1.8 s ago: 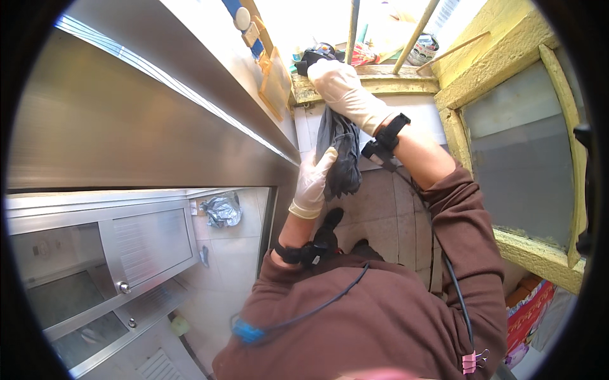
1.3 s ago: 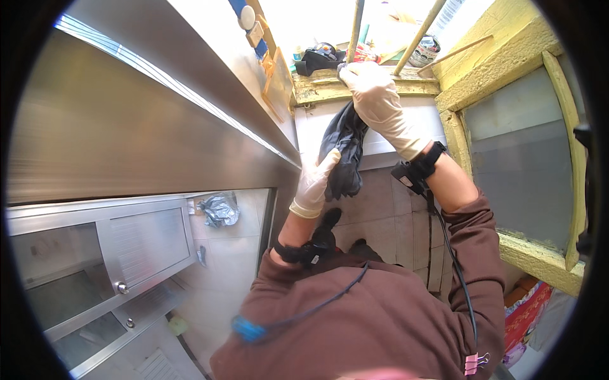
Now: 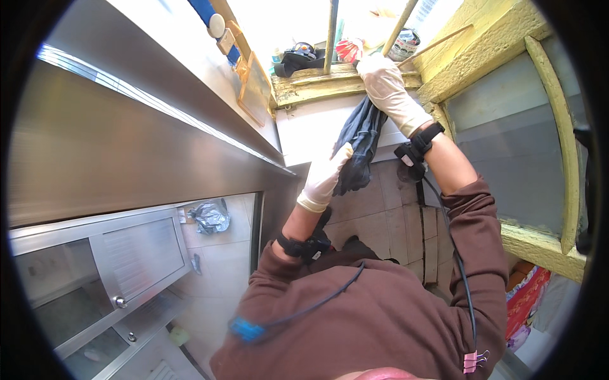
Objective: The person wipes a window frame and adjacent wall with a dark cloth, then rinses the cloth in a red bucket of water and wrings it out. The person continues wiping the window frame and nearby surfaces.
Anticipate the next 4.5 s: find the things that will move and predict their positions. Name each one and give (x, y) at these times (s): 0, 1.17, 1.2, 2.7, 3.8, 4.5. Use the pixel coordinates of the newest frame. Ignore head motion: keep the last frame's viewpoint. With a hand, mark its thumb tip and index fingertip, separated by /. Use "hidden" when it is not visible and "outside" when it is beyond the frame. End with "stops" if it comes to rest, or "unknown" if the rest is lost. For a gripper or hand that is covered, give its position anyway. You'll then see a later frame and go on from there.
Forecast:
dark grey cloth: (361, 141) (377, 135) (376, 133) (376, 137) (378, 137) (389, 125)
left hand: (348, 151)/(353, 142) (369, 151)/(372, 143) (371, 152)/(373, 143) (367, 147)/(362, 137) (364, 150)/(366, 140) (386, 114)/(390, 110)
right hand: (361, 71)/(358, 67) (392, 71)/(388, 65) (390, 71)/(387, 66) (390, 65)/(406, 50) (394, 69)/(399, 59) (397, 62)/(399, 60)

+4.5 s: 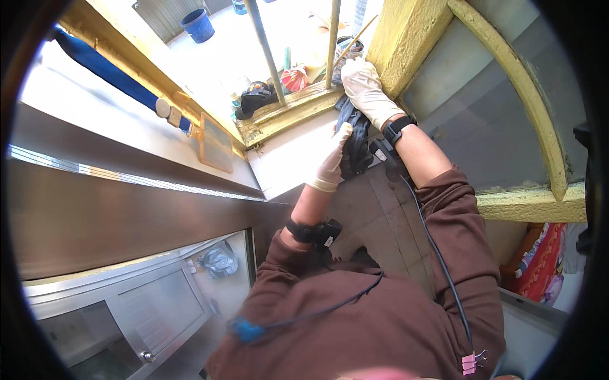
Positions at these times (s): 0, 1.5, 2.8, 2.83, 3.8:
dark grey cloth: (355, 135) (353, 141) (341, 152) stops
left hand: (348, 126)/(352, 121) (342, 146)/(343, 136) (324, 161)/(326, 153) stops
right hand: (347, 73)/(349, 70) (351, 71)/(351, 71) (331, 91)/(331, 90) (328, 92)/(327, 91) (288, 70)/(300, 72)

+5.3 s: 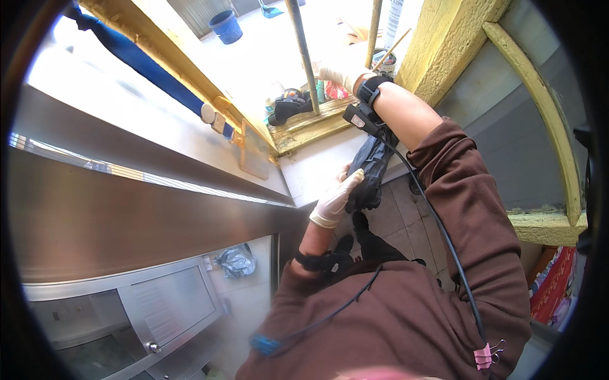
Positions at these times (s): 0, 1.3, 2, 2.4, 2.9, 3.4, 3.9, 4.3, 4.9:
dark grey cloth: (372, 165) (369, 163) (384, 153) (374, 151) (366, 158) (349, 179) (361, 166) (375, 154) (367, 156)
left hand: (357, 173)/(362, 166) (351, 177)/(358, 173) (372, 147)/(370, 140) (362, 157)/(365, 149) (350, 171)/(351, 157) (338, 174)/(336, 163) (346, 177)/(350, 170) (363, 163)/(366, 152) (347, 167)/(348, 155)
right hand: (314, 68)/(318, 75) (379, 117)/(377, 109) (379, 84)/(379, 86) (383, 98)/(372, 90) (378, 106)/(374, 101) (338, 122)/(320, 114) (373, 123)/(377, 120) (387, 97)/(386, 95) (391, 123)/(384, 112)

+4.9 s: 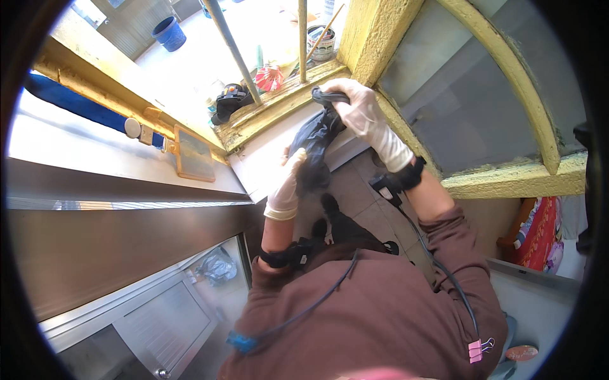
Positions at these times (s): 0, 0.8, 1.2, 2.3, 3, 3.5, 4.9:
dark grey cloth: (317, 138) (343, 132) (350, 143) (343, 128) (332, 157) (318, 149) (324, 127)
left hand: (299, 152)/(299, 140) (329, 155)/(330, 140) (312, 155)/(315, 141) (324, 150)/(325, 138) (298, 159)/(300, 143) (291, 142)/(297, 131) (324, 138)/(307, 119)
right hand: (336, 100)/(327, 90) (365, 113)/(370, 103) (403, 128)/(395, 121) (367, 100)/(377, 94) (384, 144)/(379, 138) (347, 167)/(350, 149) (327, 132)/(334, 104)

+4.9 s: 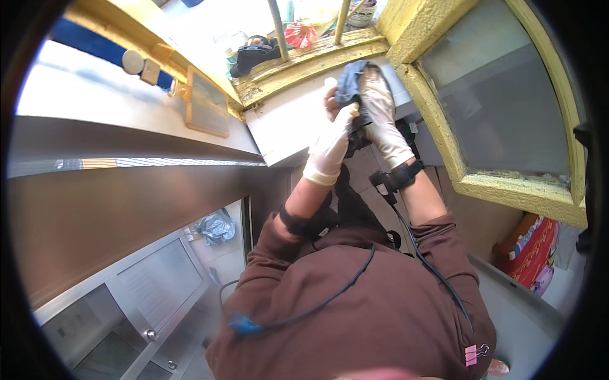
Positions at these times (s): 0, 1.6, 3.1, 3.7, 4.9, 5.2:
dark grey cloth: (353, 95) (301, 178) (468, 97) (516, 74) (401, 143) (417, 149)
left hand: (354, 106)/(336, 83) (308, 182)/(290, 169) (467, 103)/(452, 52) (508, 83)/(517, 49) (397, 130)/(403, 110) (404, 121)/(403, 104)
right hand: (354, 101)/(366, 73) (291, 171)/(283, 162) (470, 181)/(479, 165) (514, 211)/(520, 209) (407, 193)/(405, 172) (443, 171)/(445, 159)

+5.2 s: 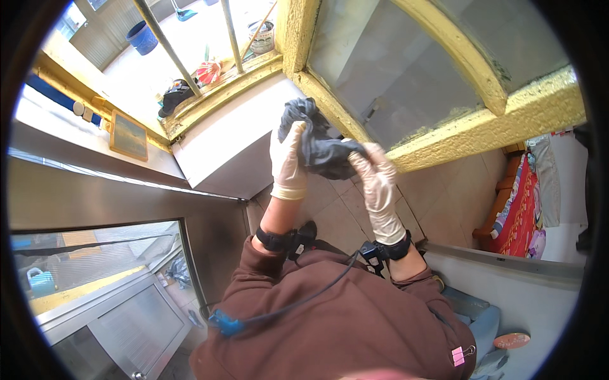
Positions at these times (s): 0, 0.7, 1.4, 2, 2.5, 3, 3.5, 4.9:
dark grey cloth: (319, 144) (327, 146) (329, 147) (323, 142) (435, 106) (331, 44) (530, 39) (476, 43)
left hand: (300, 122)/(300, 108) (320, 129)/(329, 129) (325, 134)/(331, 132) (316, 130)/(324, 130) (412, 102)/(420, 100) (308, 22)/(350, 37) (504, 11)/(503, 27) (478, 1)/(476, 19)
right hand: (349, 156)/(350, 145) (305, 77)/(306, 73) (305, 81)/(307, 78) (311, 77)/(312, 76) (499, 74)/(499, 35) outside unknown

